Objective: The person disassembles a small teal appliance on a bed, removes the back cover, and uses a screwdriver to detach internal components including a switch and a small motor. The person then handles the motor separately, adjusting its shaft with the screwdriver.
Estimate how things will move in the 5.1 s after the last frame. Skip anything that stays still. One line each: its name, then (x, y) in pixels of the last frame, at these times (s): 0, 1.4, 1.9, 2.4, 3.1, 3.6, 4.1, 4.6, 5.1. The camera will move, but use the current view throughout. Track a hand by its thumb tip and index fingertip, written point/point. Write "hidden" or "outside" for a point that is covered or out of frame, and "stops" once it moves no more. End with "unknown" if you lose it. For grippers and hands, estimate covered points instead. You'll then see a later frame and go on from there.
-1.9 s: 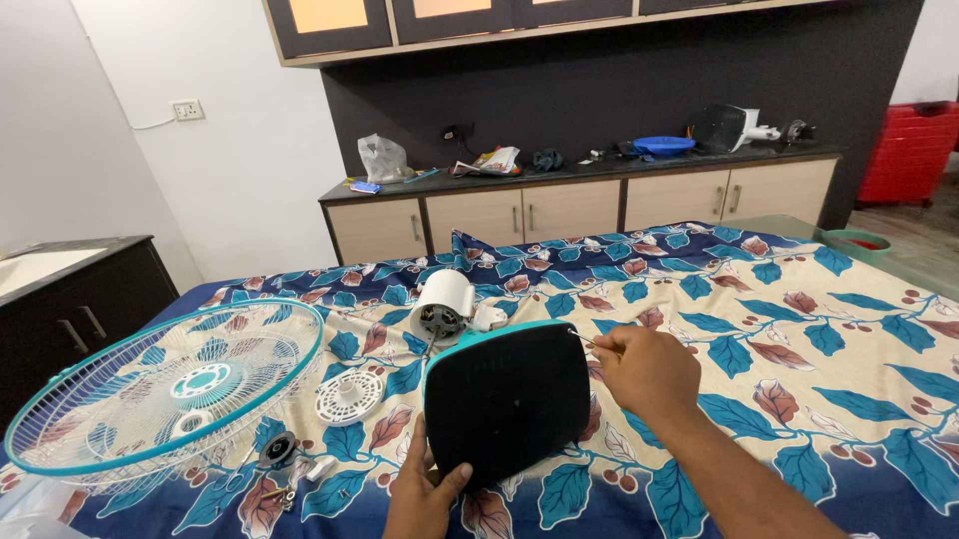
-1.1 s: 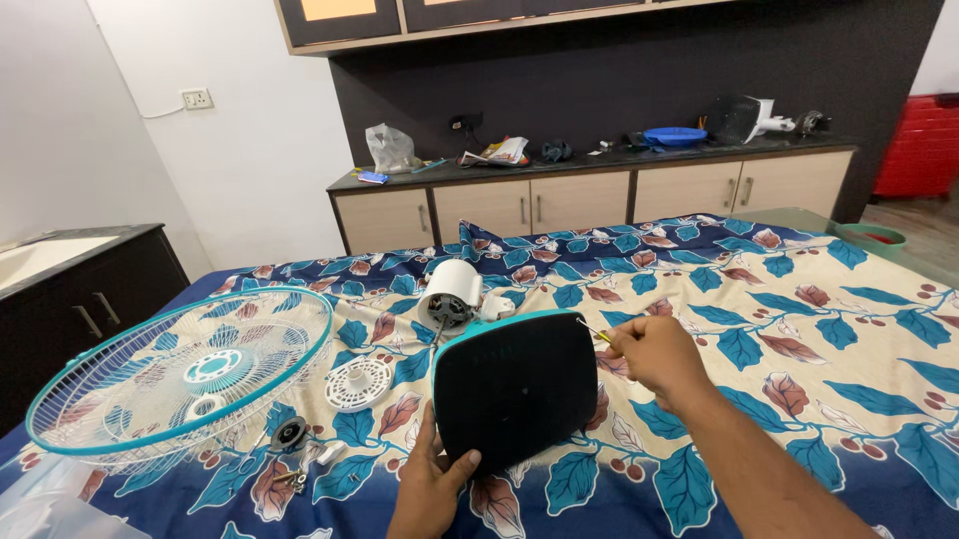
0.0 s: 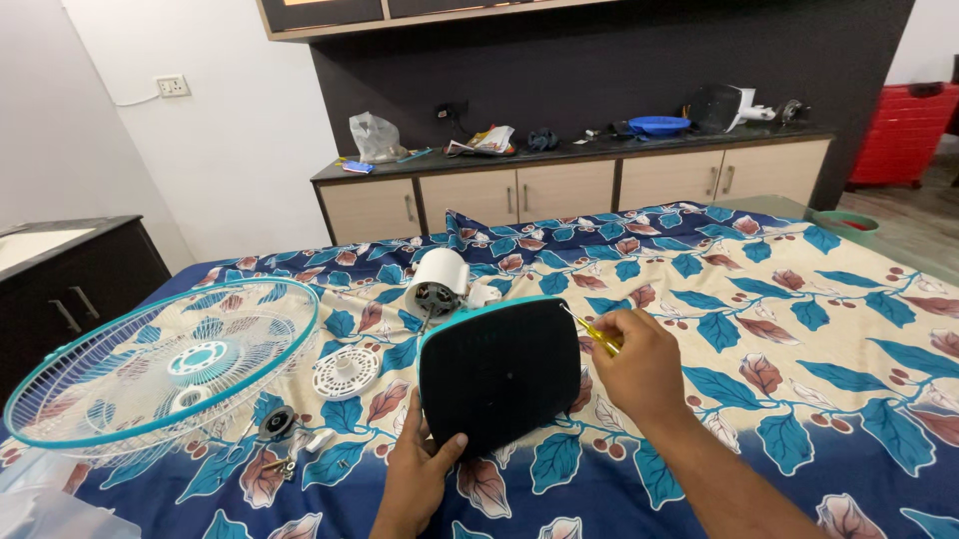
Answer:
yellow screwdriver: (599, 337) (588, 325) (588, 325) (589, 327) (594, 332) (621, 393) (619, 425) stops
right hand: (593, 341)/(599, 323) (591, 323)/(604, 309) (593, 325)/(608, 306) (593, 327)/(609, 311) (584, 341)/(605, 307) (626, 397)/(633, 389) (560, 311)/(573, 315) stops

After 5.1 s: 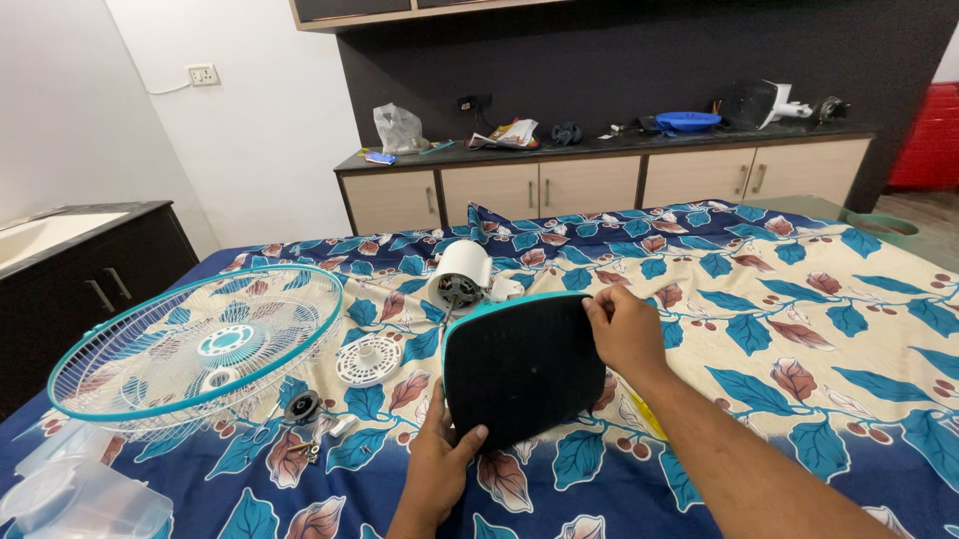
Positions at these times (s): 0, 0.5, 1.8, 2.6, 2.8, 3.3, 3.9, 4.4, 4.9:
left hand: (483, 430)/(441, 380) (482, 432)/(438, 381) (436, 414)/(410, 398) (400, 446)/(393, 449) (352, 449)/(344, 453) (350, 449)/(337, 446) (461, 424)/(432, 423) (476, 427)/(433, 427) (482, 432)/(440, 419)
right hand: (587, 302)/(596, 306) (583, 300)/(594, 306) (510, 457)/(507, 452) (500, 475)/(512, 471) (497, 474)/(510, 471) (550, 405)/(562, 396) (580, 393)/(599, 385) (557, 414)/(608, 394) (557, 415)/(609, 389)

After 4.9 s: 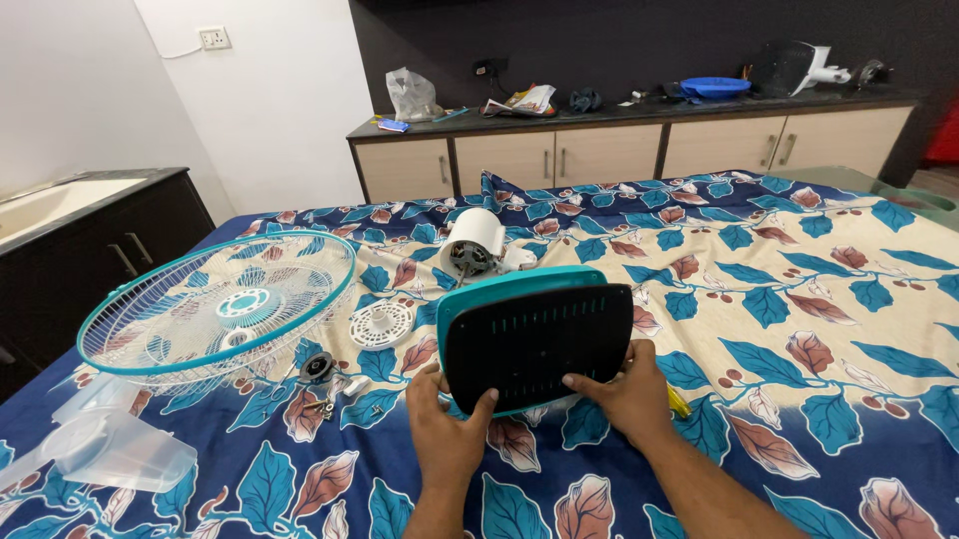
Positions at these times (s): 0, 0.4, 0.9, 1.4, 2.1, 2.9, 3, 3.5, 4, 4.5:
black vented base cover: (538, 349) (549, 357) (723, 259) (772, 341) stops
yellow screwdriver: (676, 403) (676, 403) (676, 403) (676, 403) (646, 364) (618, 332) (600, 337) (554, 381) (526, 421) (516, 428)
left hand: (492, 392)/(451, 379) (479, 382)/(448, 369) (471, 397)/(440, 352) (470, 396)/(440, 354) (468, 393)/(444, 353) (480, 396)/(479, 387) (485, 397)/(482, 387) (501, 403)/(490, 380) (494, 404)/(491, 379) (491, 403)/(494, 380)
right hand: (567, 378)/(620, 354) (581, 382)/(596, 365) (736, 325)/(693, 321) (718, 327)/(701, 319) (650, 380)/(650, 363) (639, 350)/(637, 340) (625, 353)/(620, 345) (568, 392)/(562, 382) (519, 413)/(509, 413) (518, 417)/(504, 409)

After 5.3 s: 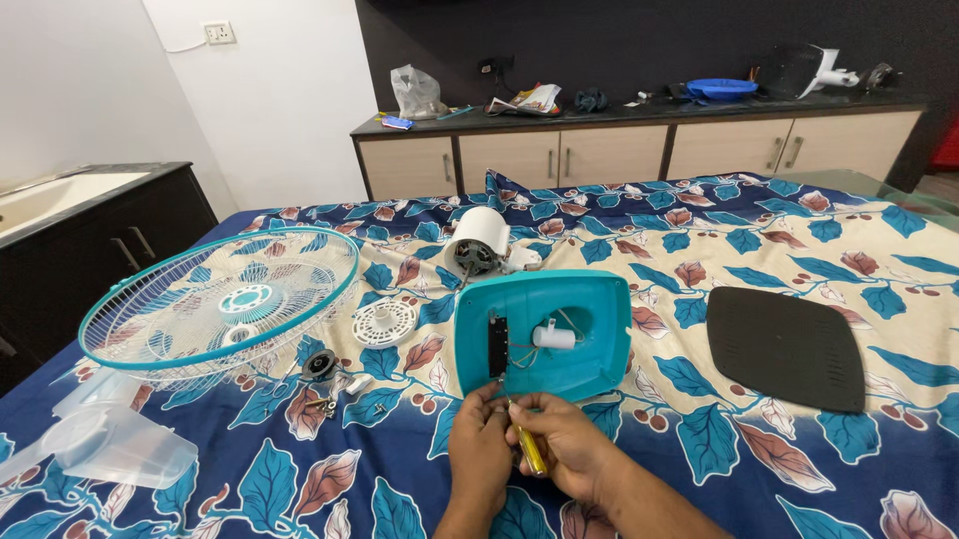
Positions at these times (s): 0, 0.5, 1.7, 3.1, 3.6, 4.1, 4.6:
teal fan base with white motor head: (542, 338) (542, 339) (536, 332) (524, 329) (532, 330) stops
yellow screwdriver: (526, 439) (521, 444) (513, 427) (516, 414) stops
left hand: (502, 406)/(502, 385) (509, 397)/(503, 383) (501, 394)/(496, 376) (497, 392)/(484, 375) (508, 395)/(490, 370) stops

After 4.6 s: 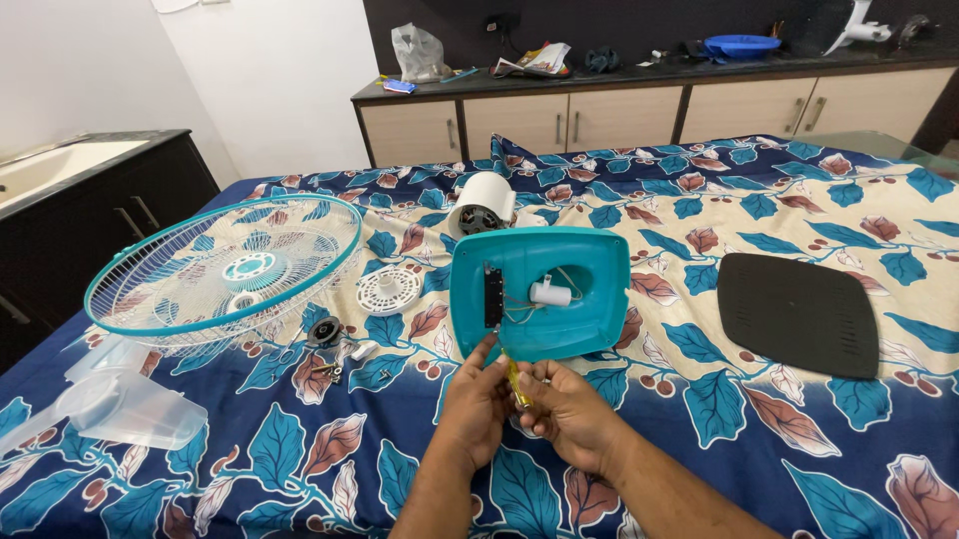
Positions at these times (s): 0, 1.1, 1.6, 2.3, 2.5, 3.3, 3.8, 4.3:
yellow screwdriver: (515, 382) (536, 381) (540, 383) (540, 386) (541, 386) (525, 371) (519, 392) (505, 390)
right hand: (522, 371)/(525, 377) (546, 371)/(521, 356) (547, 373)/(530, 362) (546, 375)/(527, 366) (548, 376)/(528, 367) (519, 381)/(520, 361) (505, 386)/(521, 392) (524, 401)/(500, 407)

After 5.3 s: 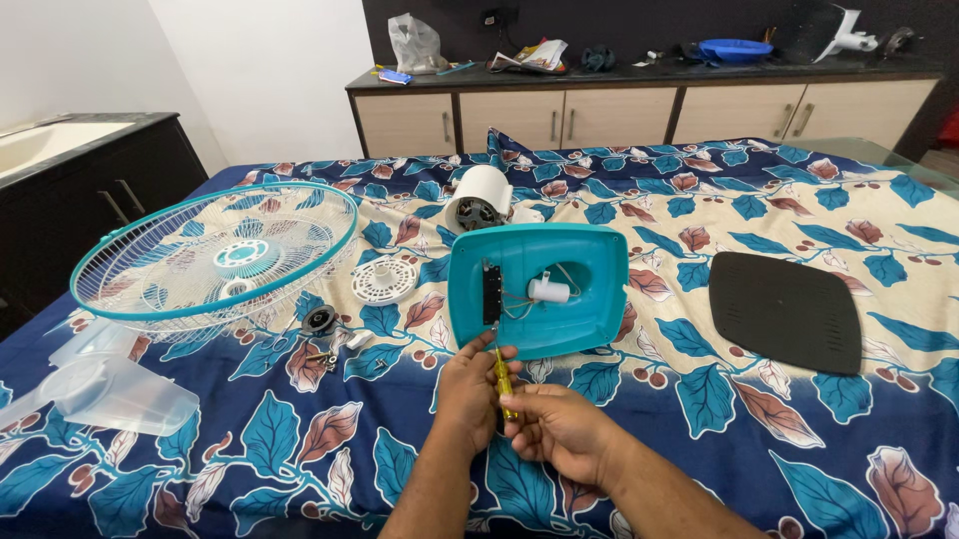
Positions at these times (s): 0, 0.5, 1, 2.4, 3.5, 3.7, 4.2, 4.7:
yellow screwdriver: (503, 380) (496, 383) (500, 377) (494, 372) (511, 372) (528, 367) (552, 369) (551, 369)
left hand: (493, 355)/(493, 332) (491, 341)/(494, 331) (493, 340)/(491, 327) (486, 340)/(487, 327) (458, 338)/(418, 319) (484, 341)/(440, 307) (502, 337)/(472, 347) (507, 341)/(477, 349)
right hand: (510, 396)/(511, 407) (507, 397)/(496, 406) (505, 391)/(504, 404) (506, 393)/(499, 396) (525, 376)/(510, 386) (542, 366)/(533, 380) (550, 377)/(559, 373) (538, 372)/(552, 361)

